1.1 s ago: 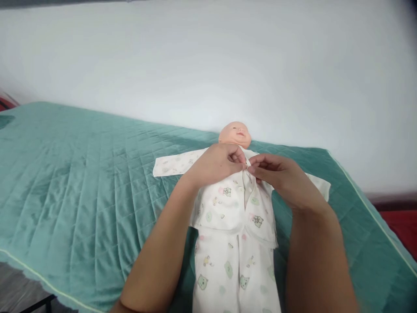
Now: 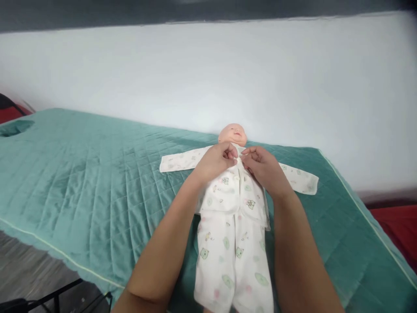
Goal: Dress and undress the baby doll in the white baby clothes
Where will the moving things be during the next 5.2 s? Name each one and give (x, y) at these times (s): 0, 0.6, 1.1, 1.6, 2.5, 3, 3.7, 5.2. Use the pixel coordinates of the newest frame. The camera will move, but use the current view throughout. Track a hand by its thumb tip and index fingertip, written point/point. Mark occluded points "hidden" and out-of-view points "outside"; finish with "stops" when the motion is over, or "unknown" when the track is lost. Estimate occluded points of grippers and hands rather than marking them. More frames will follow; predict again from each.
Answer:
white printed baby shirt: (235, 186) (235, 173) (234, 177) (235, 176) (234, 175) (236, 176) (233, 181) (230, 180)
left hand: (235, 163)/(236, 161) (234, 176)/(236, 179) (234, 181)/(235, 186) (238, 181)/(236, 185) (237, 183)/(231, 179) (232, 175)/(235, 175) (234, 158)/(239, 148) (227, 196)/(228, 175)
right hand: (244, 162)/(243, 158) (238, 184)/(245, 185) (241, 182)/(242, 185) (239, 186)/(240, 183) (232, 193)/(232, 184) (234, 195)/(233, 182) (244, 185)/(241, 181) (239, 179)/(242, 158)

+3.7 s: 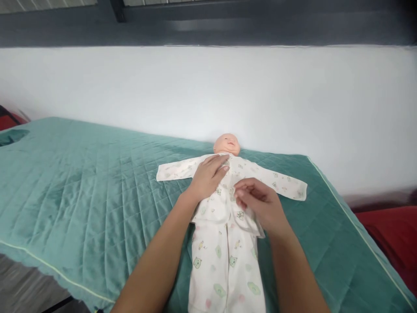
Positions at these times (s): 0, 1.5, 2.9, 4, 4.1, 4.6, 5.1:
left hand: (228, 168)/(232, 157) (221, 205)/(222, 184) (193, 229)/(195, 222) (189, 266)/(192, 261) (191, 301)/(195, 295) outside outside
right hand: (237, 194)/(234, 190) (232, 188)/(235, 167) (245, 230)/(241, 211) (250, 297)/(242, 263) outside/(247, 276) outside/(261, 290) outside

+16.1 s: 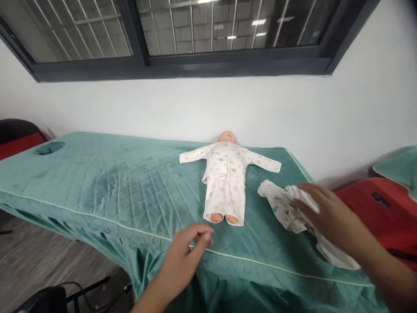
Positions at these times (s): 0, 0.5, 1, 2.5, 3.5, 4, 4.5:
white printed baby shirt: (227, 163) (224, 155) (224, 156) (224, 155) (196, 161) (198, 165) (197, 167)
left hand: (210, 240)/(214, 244) (219, 145)/(221, 141) (224, 145)/(226, 144) (228, 152)/(229, 154) (209, 148)/(210, 145) (194, 150)/(194, 149) (196, 152)/(195, 151)

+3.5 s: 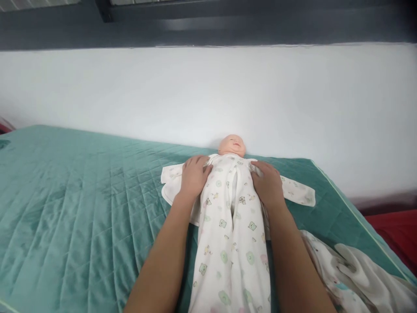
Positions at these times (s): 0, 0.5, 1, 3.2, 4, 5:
white printed baby shirt: (184, 191) (188, 193) (187, 198) (195, 198) (278, 204) (272, 197)
baby doll: (233, 213) (233, 213) (231, 215) (242, 212) (233, 209) (222, 203)
left hand: (208, 164)/(208, 159) (185, 165)/(184, 161) (186, 168)/(186, 165) (194, 174)/(192, 163) (271, 182)/(266, 181) (262, 177)/(262, 174)
right hand: (254, 173)/(248, 165) (270, 179)/(264, 170) (211, 169)/(209, 160) (261, 178)/(257, 169) (271, 174)/(272, 164) (279, 176)/(276, 165)

